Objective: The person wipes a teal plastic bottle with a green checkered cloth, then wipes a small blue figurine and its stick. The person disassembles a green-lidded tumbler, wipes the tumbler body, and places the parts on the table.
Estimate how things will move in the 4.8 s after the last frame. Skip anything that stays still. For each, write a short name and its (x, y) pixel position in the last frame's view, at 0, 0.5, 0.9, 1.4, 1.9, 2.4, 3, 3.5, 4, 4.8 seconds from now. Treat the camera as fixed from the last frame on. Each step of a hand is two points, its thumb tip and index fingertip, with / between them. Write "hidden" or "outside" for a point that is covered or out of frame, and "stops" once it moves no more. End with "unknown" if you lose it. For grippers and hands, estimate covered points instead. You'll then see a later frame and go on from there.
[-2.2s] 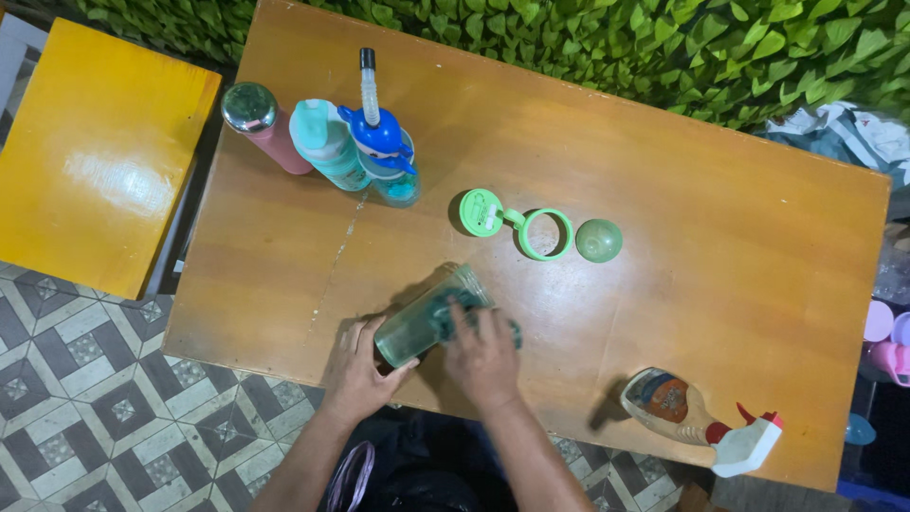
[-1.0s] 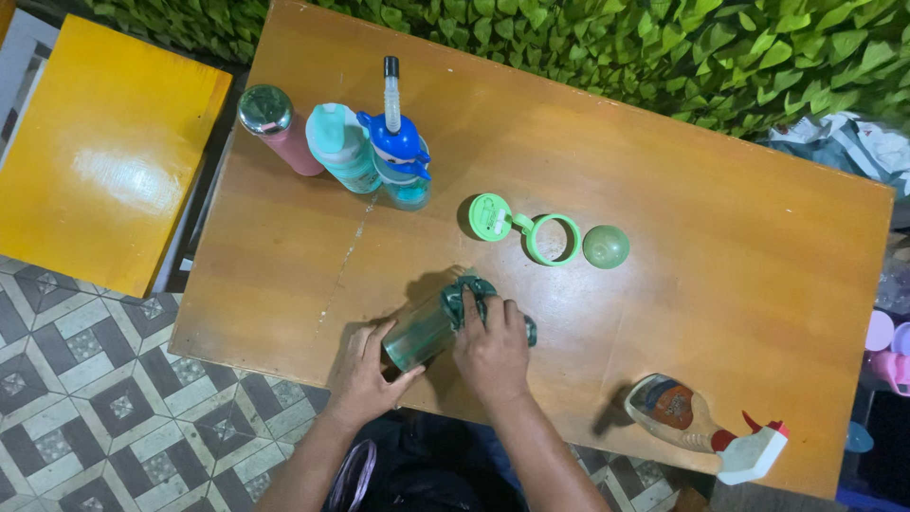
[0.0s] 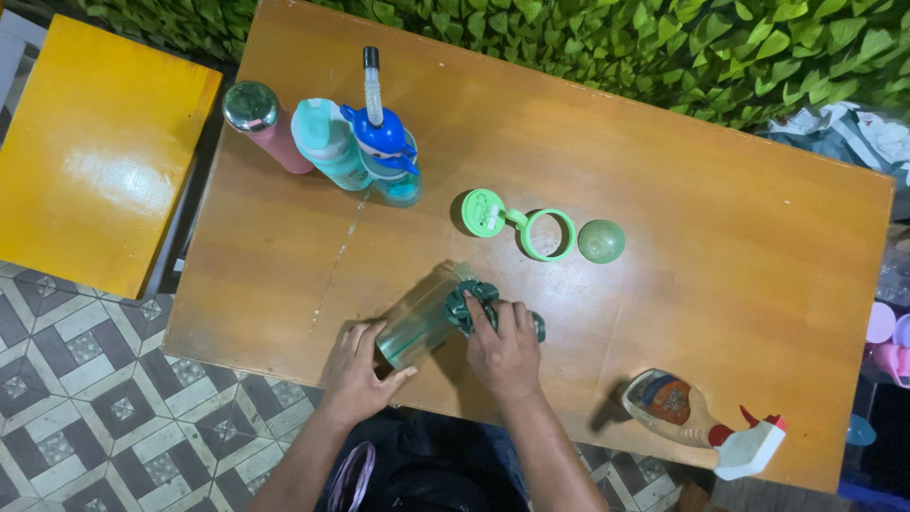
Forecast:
clear green tumbler body: (427, 317) (424, 308) (421, 313) (428, 321) (419, 340) (416, 345) (420, 345) (413, 357) (410, 344) (418, 340)
green checkered cloth: (475, 306) (408, 322) (464, 294) (501, 332) (507, 357) (492, 362) (492, 370) (539, 357) (508, 352) (508, 342)
left hand: (412, 370)/(383, 320) (400, 364)/(365, 316) (407, 360)/(370, 315) (404, 364)/(375, 315) (384, 367)/(369, 321) (389, 366)/(371, 324) (389, 361)/(364, 312) (366, 354)/(371, 324) (354, 332)/(365, 320) (364, 322)/(370, 317)
right hand: (475, 334)/(468, 293) (408, 350)/(405, 310) (469, 319)/(459, 282) (506, 325)/(507, 310) (497, 365)/(484, 324) (463, 353)/(464, 341) (472, 349)/(482, 326) (555, 328)/(559, 317) (490, 396)/(491, 369) (468, 383)/(487, 366)

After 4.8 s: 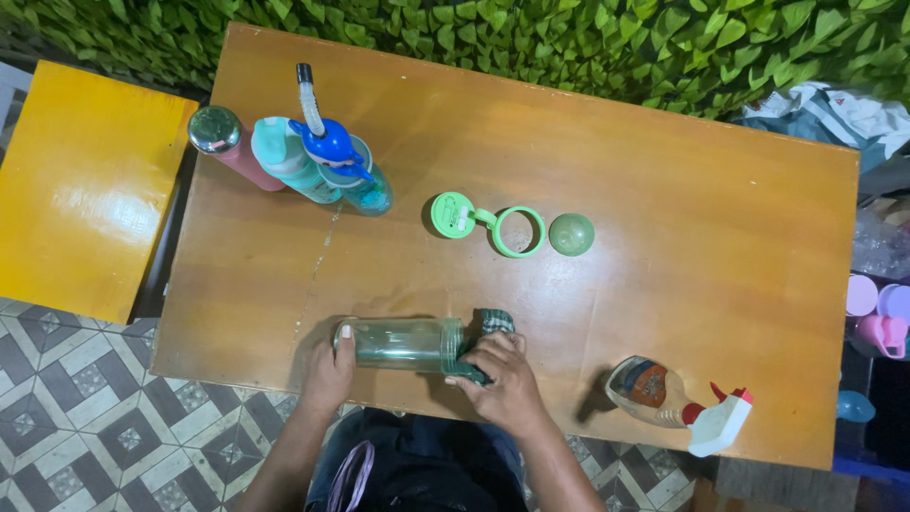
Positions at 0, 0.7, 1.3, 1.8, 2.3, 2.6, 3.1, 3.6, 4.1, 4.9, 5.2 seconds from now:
clear green tumbler body: (402, 344) (381, 325) (352, 343) (371, 325) (377, 319) (372, 314) (379, 313) (331, 330) (368, 349) (409, 345) (428, 319)
green checkered cloth: (485, 338) (442, 319) (504, 365) (470, 345) (389, 351) (408, 341) (401, 344) (510, 360) (496, 336) (426, 314) (384, 338)
left hand: (346, 330)/(354, 326) (348, 347)/(338, 324) (375, 363)/(321, 321) (399, 346)/(357, 298) (396, 340)/(388, 312) (373, 327)/(379, 306) (355, 339)/(365, 309) (319, 347)/(296, 325) (350, 386)/(318, 342) (405, 376)/(379, 337) (401, 375)/(386, 335)
right hand: (448, 383)/(465, 363) (381, 315)/(407, 298) (550, 311)/(515, 318) (473, 344)/(481, 315) (385, 378)/(383, 341) (360, 368)/(355, 326) (350, 384)/(340, 343) (524, 356)/(539, 336) (508, 357)/(523, 314) (442, 348)/(435, 302) (373, 378)/(381, 337)

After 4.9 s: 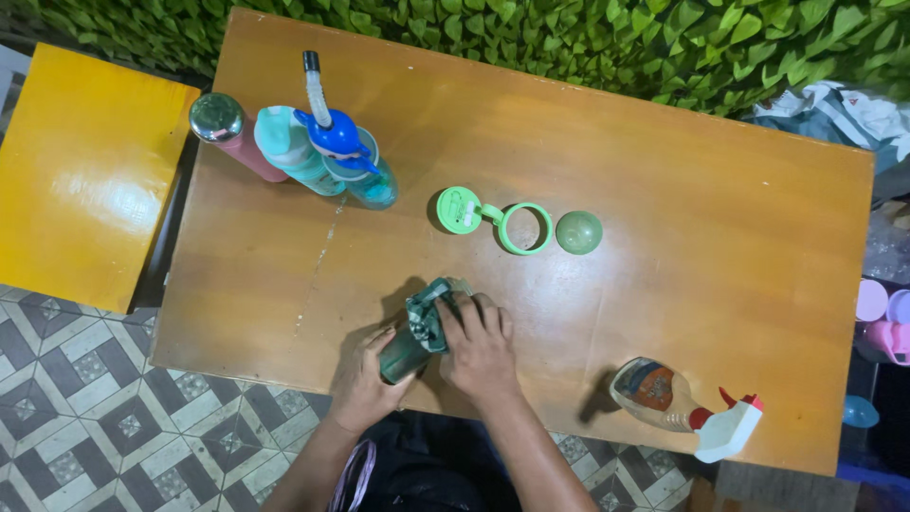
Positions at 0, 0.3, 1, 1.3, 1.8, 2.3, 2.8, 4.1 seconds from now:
clear green tumbler body: (415, 341) (434, 316) (433, 321) (425, 331) (447, 319) (452, 321) (422, 340) (420, 329)
green checkered cloth: (434, 311) (391, 334) (383, 349) (450, 300) (403, 338) (415, 342) (446, 301) (432, 396)
left hand: (410, 373)/(386, 333) (406, 372)/(391, 331) (401, 367)/(384, 332) (420, 370)/(384, 325) (412, 371)/(381, 332) (417, 367)/(385, 331) (423, 376)/(388, 333) (390, 369)/(366, 330)
right hand: (449, 346)/(442, 299) (380, 374)/(388, 333) (387, 383)/(391, 343) (448, 335)/(454, 298) (408, 361)/(411, 325) (426, 367)/(427, 331) (437, 334)/(448, 302) (482, 324)/(454, 311)

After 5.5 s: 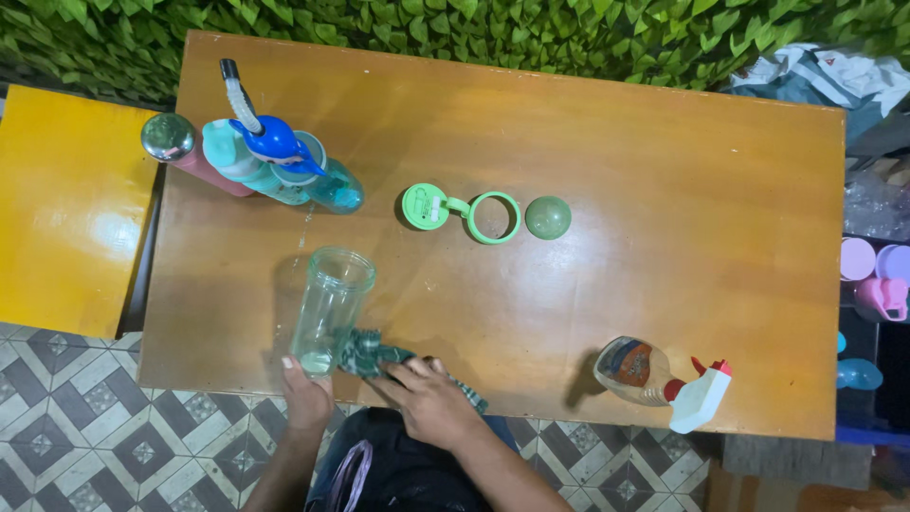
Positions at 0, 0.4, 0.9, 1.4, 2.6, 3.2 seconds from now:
clear green tumbler body: (330, 310) (343, 304) (313, 300) (307, 278) (306, 267) (306, 267)
green checkered cloth: (391, 363) (510, 331) (532, 304) (529, 299) (560, 285) (559, 310)
left hand: (299, 354)/(315, 346) (324, 353)/(313, 337) (356, 327)/(332, 306) (354, 296)/(330, 283) (332, 330)/(300, 300) (331, 336)/(303, 311)
right hand: (405, 406)/(377, 378) (528, 341)/(529, 331) (513, 329)/(543, 296) (521, 329)/(542, 293) (540, 309)/(570, 283) (424, 243)/(429, 200)

